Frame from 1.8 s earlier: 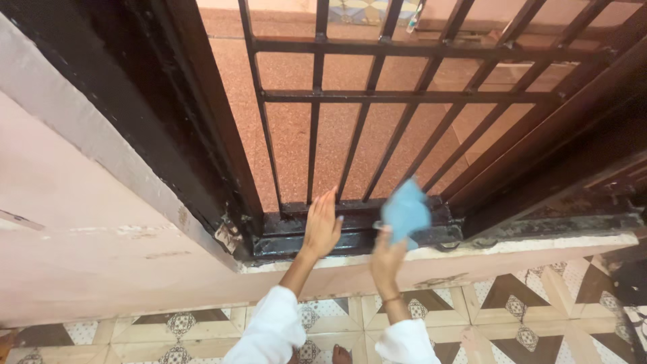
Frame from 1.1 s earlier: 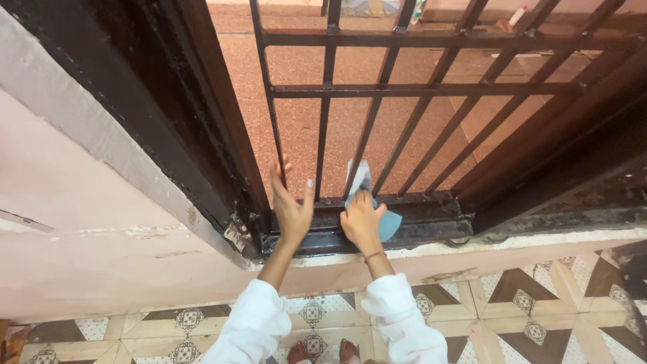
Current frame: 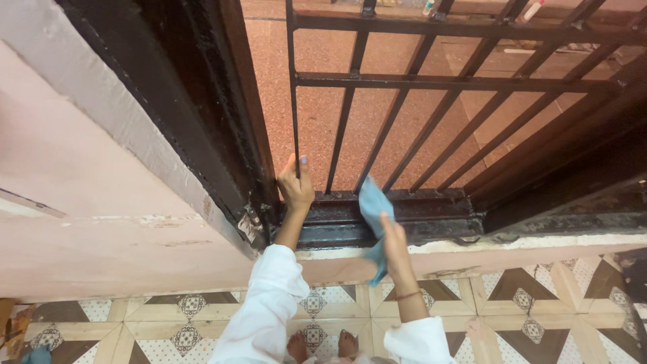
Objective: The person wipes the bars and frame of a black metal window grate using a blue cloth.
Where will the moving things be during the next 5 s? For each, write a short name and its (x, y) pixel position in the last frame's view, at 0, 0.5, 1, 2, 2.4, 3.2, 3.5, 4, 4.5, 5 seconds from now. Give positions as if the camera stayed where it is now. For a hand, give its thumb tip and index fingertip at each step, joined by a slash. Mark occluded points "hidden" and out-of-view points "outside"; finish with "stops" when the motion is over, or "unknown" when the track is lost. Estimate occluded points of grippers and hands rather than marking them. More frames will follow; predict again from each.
light blue cloth: (375, 214) (344, 194) (346, 197) (362, 234) (337, 217) (327, 203) (324, 195) (327, 209) (330, 265) (321, 221)
left hand: (303, 157)/(304, 167) (304, 157)/(304, 167) (303, 158)/(303, 169) (303, 157)/(304, 168) (303, 158)/(304, 166) (303, 159)/(304, 166) (302, 159)/(304, 164) (315, 202)/(292, 185) (318, 256)/(338, 250) (297, 208)/(314, 197)
right hand: (379, 215)/(376, 211) (328, 219)/(336, 193) (334, 222)/(335, 199) (383, 224)/(378, 215) (312, 232)/(314, 209) (304, 222)/(306, 196) (291, 204)/(294, 176) (329, 218)/(323, 203) (361, 252)/(355, 231) (594, 84)/outside

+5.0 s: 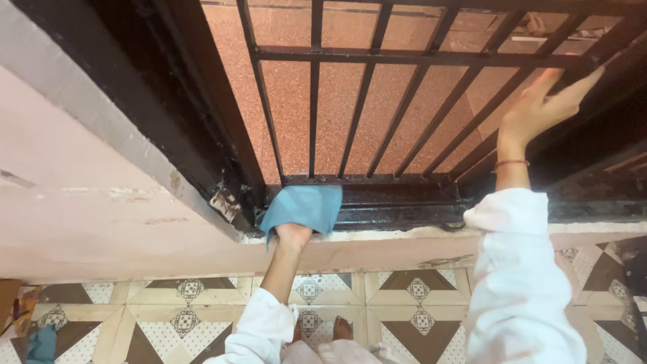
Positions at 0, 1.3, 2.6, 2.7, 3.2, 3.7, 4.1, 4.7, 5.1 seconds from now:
light blue cloth: (303, 209) (350, 199) (306, 199) (301, 199) (348, 201) (401, 196) (395, 198) (319, 200) (305, 200)
left hand: (280, 196)/(297, 185) (343, 185)/(363, 177) (286, 184)/(301, 174) (279, 183)/(293, 172) (338, 189)/(357, 182) (403, 182)/(420, 180) (384, 184)/(404, 181) (297, 187)/(314, 175) (282, 190)/(296, 176)
right hand: (559, 65)/(619, 50) (544, 89)/(583, 90) (544, 96)/(585, 91) (546, 96)/(588, 90) (546, 93)/(590, 93) (541, 86)/(560, 81) (536, 85)/(557, 79) (539, 95)/(581, 92) (540, 96)/(581, 93)

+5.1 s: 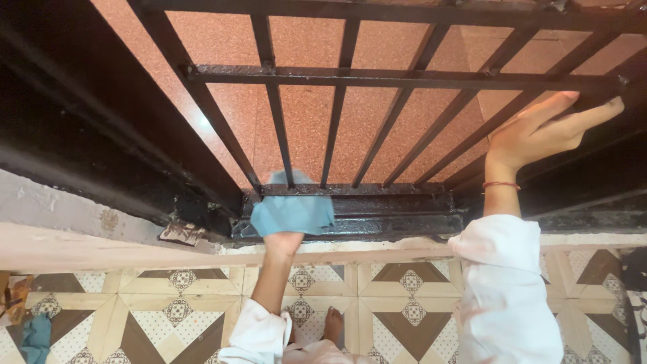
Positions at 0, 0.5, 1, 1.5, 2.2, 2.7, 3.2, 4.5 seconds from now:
light blue cloth: (292, 210) (377, 209) (405, 204) (333, 214) (302, 215) (377, 209) (409, 204) (308, 217)
left hand: (267, 199)/(282, 183) (369, 194)/(387, 189) (404, 189)/(423, 186) (313, 198)/(333, 187) (284, 201)/(303, 191) (373, 195)/(392, 192) (405, 187)/(427, 185) (289, 199)/(309, 188)
right hand: (571, 102)/(624, 100) (570, 95)/(614, 91) (569, 91)/(594, 83) (572, 94)/(629, 92) (577, 94)/(638, 95) (569, 98)/(608, 87) (574, 93)/(603, 85) (581, 92)/(638, 93)

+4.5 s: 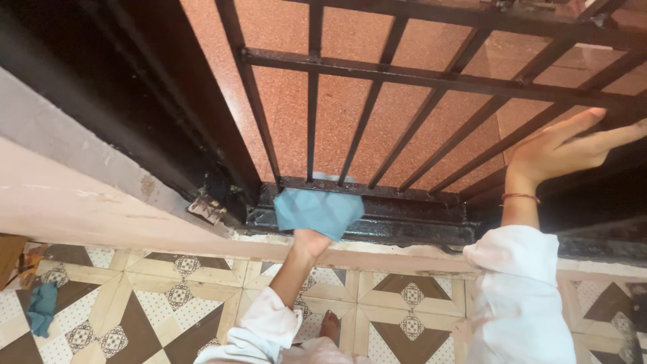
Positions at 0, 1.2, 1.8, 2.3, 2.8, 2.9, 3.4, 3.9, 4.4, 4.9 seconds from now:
light blue cloth: (318, 210) (400, 213) (307, 221) (265, 209) (298, 200) (296, 197) (297, 136) (298, 178) (299, 137) (305, 201)
left hand: (303, 191)/(323, 182) (388, 194)/(414, 193) (279, 205)/(303, 194) (275, 207)/(281, 183) (318, 186)/(317, 172) (311, 184)/(311, 172) (307, 148)/(314, 140) (316, 169)/(317, 160) (313, 135)/(314, 121) (317, 183)/(317, 172)
right hand: (602, 113)/outside (597, 118)/outside (607, 115)/outside (605, 119)/(631, 111) (615, 122)/(646, 109) (617, 122)/outside (612, 121)/(643, 112) (617, 117)/outside (606, 124)/outside (605, 126)/outside

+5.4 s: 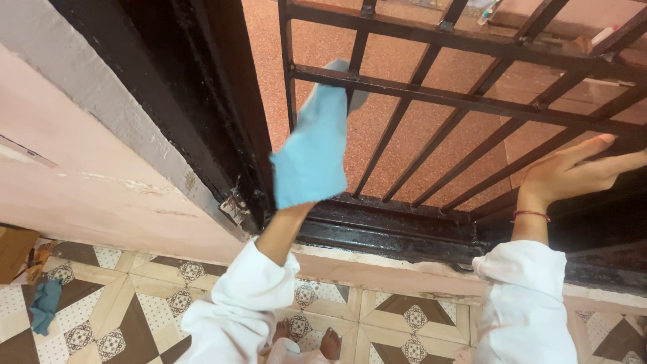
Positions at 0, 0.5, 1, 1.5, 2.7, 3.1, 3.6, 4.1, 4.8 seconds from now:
light blue cloth: (314, 145) (308, 196) (315, 141) (317, 150) (306, 118) (303, 179) (307, 161) (301, 116) (305, 187)
left hand: (329, 143)/(331, 128) (327, 186)/(328, 176) (326, 133)/(328, 118) (326, 145)/(328, 134) (308, 111)/(319, 103) (312, 168)/(319, 161) (315, 150)/(323, 145) (315, 106)/(326, 103) (324, 170)/(332, 175)
right hand: (609, 146)/outside (614, 141)/outside (609, 137)/outside (609, 136)/outside (608, 141)/outside (609, 134)/outside (613, 137)/outside (613, 135)/outside (601, 132)/outside

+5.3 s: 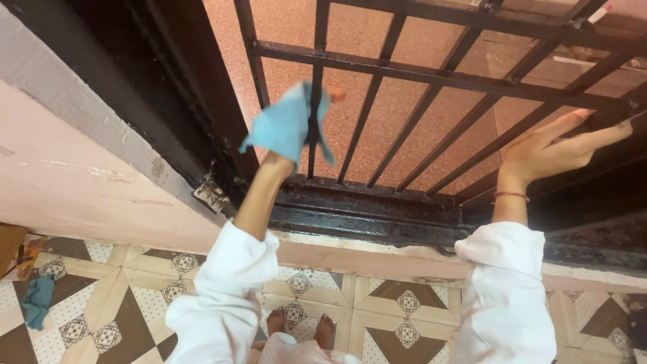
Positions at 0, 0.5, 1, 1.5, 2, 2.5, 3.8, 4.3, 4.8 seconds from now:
light blue cloth: (287, 123) (287, 120) (295, 170) (299, 140) (310, 116) (309, 175) (316, 113) (310, 181) (315, 188)
left hand: (302, 117)/(311, 121) (305, 109)/(314, 110) (313, 163)/(318, 163) (312, 135)/(317, 131) (318, 118)/(322, 111) (315, 164)/(314, 155) (323, 110)/(319, 93) (316, 172)/(310, 158) (316, 180)/(311, 167)
right hand: (585, 112)/(639, 120) (586, 112)/(641, 118) (586, 114)/(640, 122) (588, 113)/(641, 121) (588, 120)/(644, 120) (594, 119)/(645, 116) (591, 114)/outside (592, 120)/(646, 123) (589, 115)/(646, 122)

